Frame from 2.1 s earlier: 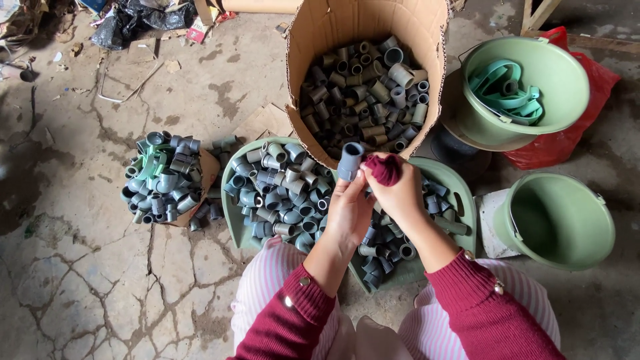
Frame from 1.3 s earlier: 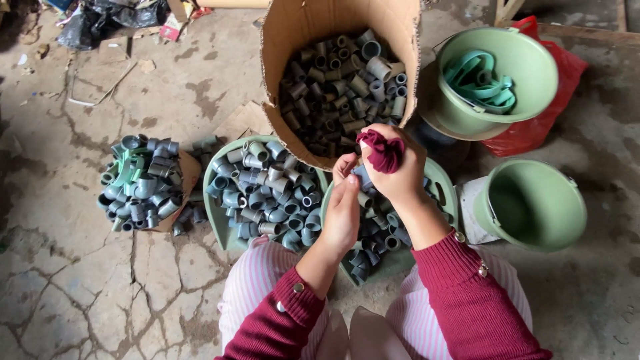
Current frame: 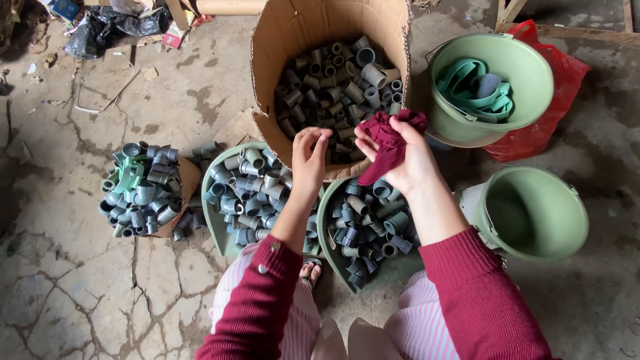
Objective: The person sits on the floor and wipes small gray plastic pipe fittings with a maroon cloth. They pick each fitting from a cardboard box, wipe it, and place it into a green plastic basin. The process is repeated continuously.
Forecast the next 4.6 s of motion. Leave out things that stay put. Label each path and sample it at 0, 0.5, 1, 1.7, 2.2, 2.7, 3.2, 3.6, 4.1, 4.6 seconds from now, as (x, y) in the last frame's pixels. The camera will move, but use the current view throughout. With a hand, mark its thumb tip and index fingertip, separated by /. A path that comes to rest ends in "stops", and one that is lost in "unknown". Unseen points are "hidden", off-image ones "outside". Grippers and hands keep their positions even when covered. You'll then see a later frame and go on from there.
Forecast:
maroon cloth: (388, 140) (406, 128) (404, 131) (412, 148) (350, 226) (328, 233) (322, 226) (314, 234) (324, 227) (321, 229)
large greenish-gray pipe fitting: hidden hidden hidden (367, 141) (328, 182) (313, 180) (304, 180) (301, 188) (299, 188) (293, 192)
left hand: (323, 135)/(328, 130) (340, 117)/(341, 119) (361, 127)/(341, 131) (368, 153)/(371, 135) (322, 185)/(339, 176) (304, 184)/(315, 165) (306, 186)/(309, 170) (292, 181)/(311, 169) (302, 182)/(322, 174) (305, 193)/(306, 186)
right hand: (393, 117)/(384, 121) (411, 104)/(405, 113) (406, 109)/(401, 116) (397, 138)/(409, 132) (338, 233)/(327, 216) (322, 223)/(301, 209) (311, 212)/(299, 204) (304, 225)/(292, 214) (309, 215)/(296, 207) (308, 221)/(294, 212)

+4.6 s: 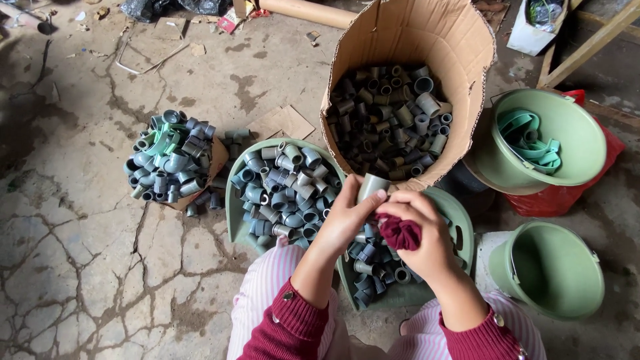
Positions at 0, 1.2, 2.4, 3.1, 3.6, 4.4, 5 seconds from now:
maroon cloth: (399, 231) (401, 218) (393, 240) (389, 226) (373, 224) (401, 252) (445, 207)
large greenish-gray pipe fitting: (372, 191) (373, 191) (385, 187) (378, 203) (366, 196) (360, 225) (411, 238)
left hand: (384, 194)/(378, 188) (372, 185)/(378, 180) (375, 185)/(383, 181) (380, 201)/(376, 207) (356, 184)/(357, 157) (352, 178)/(374, 177) (419, 256)/(416, 229)
right hand: (383, 221)/(378, 209) (389, 210)/(380, 201) (385, 224)/(373, 218) (387, 213)/(381, 209) (365, 225)/(374, 193) (372, 252)/(378, 215) (430, 197)/(433, 201)

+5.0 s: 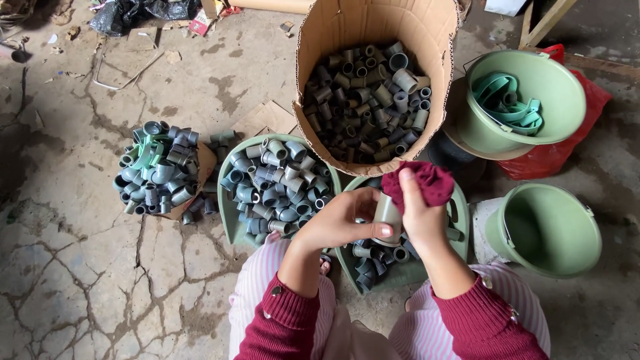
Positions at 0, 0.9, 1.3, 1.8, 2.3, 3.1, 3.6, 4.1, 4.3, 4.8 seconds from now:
maroon cloth: (420, 184) (373, 198) (394, 212) (408, 203) (388, 197) (381, 195) (369, 196) (379, 206) (387, 207) (424, 224)
large greenish-gray pipe fitting: (388, 219) (344, 174) (359, 198) (362, 182) (350, 165) (339, 165) (351, 180) (371, 176) (381, 190) (396, 243)
left hand: (393, 237)/(392, 210) (350, 181)/(338, 157) (366, 215)/(372, 184) (364, 203)/(355, 160) (345, 172)/(339, 154) (326, 159)/(350, 156) (342, 170)/(359, 175) (354, 166)/(371, 173) (369, 176)/(381, 199) (382, 194)/(407, 179)
right hand: (403, 176)/(408, 179) (352, 194)/(370, 189) (377, 189)/(377, 186) (381, 190)/(400, 193) (355, 189)/(379, 189) (358, 178)/(363, 176) (364, 186)/(353, 171) (371, 196)/(371, 186) (384, 202)/(384, 192) (403, 227)/(401, 219)

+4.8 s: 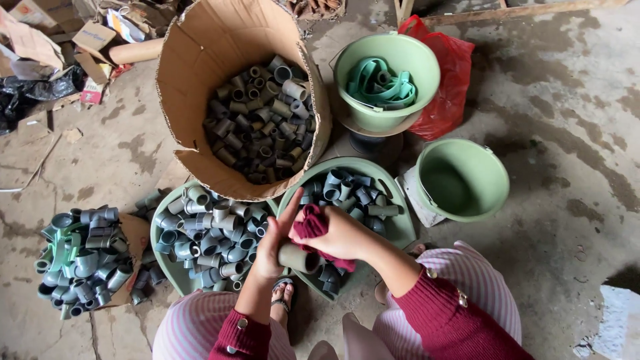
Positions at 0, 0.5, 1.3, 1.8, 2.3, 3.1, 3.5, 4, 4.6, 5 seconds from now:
maroon cloth: (317, 230) (290, 224) (274, 231) (282, 213) (294, 220) (284, 235) (292, 238) (261, 218) (350, 142) (459, 116)
large greenish-gray pipe fitting: (298, 258) (280, 194) (268, 212) (280, 210) (283, 208) (283, 229) (263, 235) (259, 199) (345, 223) (392, 88)
left hand: (268, 217)/(297, 191) (268, 208)/(279, 185) (239, 215)/(268, 197) (246, 203)/(269, 203) (280, 223)/(259, 195) (228, 210)/(257, 215) (170, 253)/(225, 229) (224, 208)/(242, 192) (324, 212)/(340, 219) (380, 99)/(359, 86)
right hand: (297, 241)/(294, 233) (288, 219)/(275, 212) (262, 222)/(256, 218) (267, 208)/(262, 200) (279, 215)/(279, 199) (275, 227)/(265, 222) (274, 231)/(276, 230) (245, 214)/(243, 195) (341, 122)/(356, 120) (480, 101)/(465, 100)

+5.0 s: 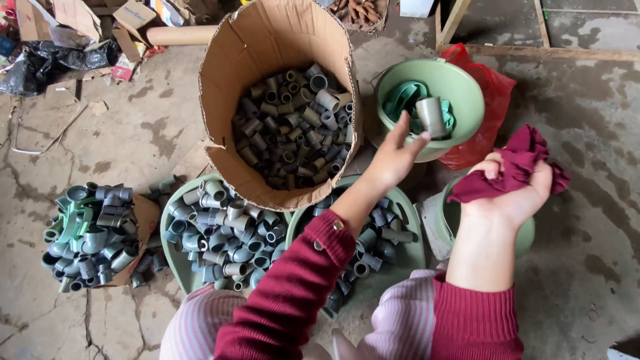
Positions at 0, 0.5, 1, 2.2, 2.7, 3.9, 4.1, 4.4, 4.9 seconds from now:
maroon cloth: (512, 167) (383, 163) (373, 156) (312, 225) (283, 228) (339, 232) (343, 210) (296, 247) (304, 262)
large greenish-gray pipe fitting: (431, 117) (456, 119) stops
small blue-gray pipe fitting: hidden hidden hidden (281, 232) (255, 228) (304, 230) (295, 245) (273, 229) (283, 232)
left hand: (427, 134)/(403, 113) (306, 137)/(303, 137) (315, 156)/(314, 155) (266, 233)/(270, 223) (236, 215)/(250, 198) (294, 245)/(298, 235) (277, 239)/(284, 229) (262, 217)/(265, 221) (244, 218)/(259, 219)
right hand: (538, 157)/(521, 152) (387, 141)/(385, 142) (374, 138)/(374, 140) (294, 202)/(303, 221) (258, 227)/(263, 187) (316, 224)/(334, 226) (323, 199)/(339, 205) (281, 254)/(268, 223) (292, 245)/(285, 243)

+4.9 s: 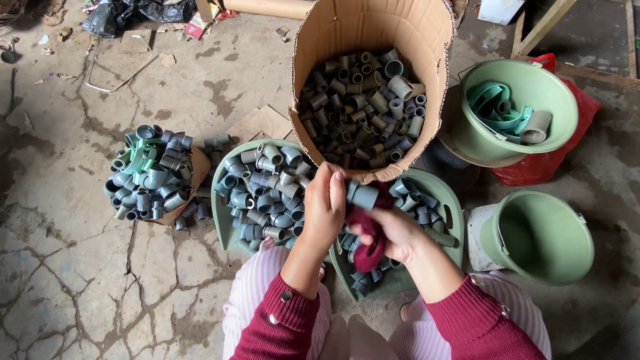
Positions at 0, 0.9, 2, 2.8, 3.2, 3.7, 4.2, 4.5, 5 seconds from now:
maroon cloth: (369, 230) (415, 179) (401, 195) (373, 188) (369, 197) (378, 198) (363, 195) (383, 190) (360, 195)
small blue-gray pipe fitting: (360, 195) (377, 179) (370, 185) (338, 169) (330, 181) (342, 183) (341, 177) (354, 188) hidden
left hand: (335, 172)/(346, 177) (373, 188)/(372, 179) (359, 182)/(362, 172) (329, 168)/(338, 168) (332, 171)/(338, 179) (335, 177)/(337, 173) (335, 172)/(334, 171) (353, 189)/(353, 184) (339, 168)/(338, 167)
right hand: (360, 212)/(353, 209) (391, 169)/(418, 144) (389, 178)/(393, 185) (350, 181)/(359, 170) (356, 192)/(352, 183) (364, 189)/(368, 194) (338, 190)/(348, 162) (363, 170)/(370, 177) (333, 198)/(343, 163)

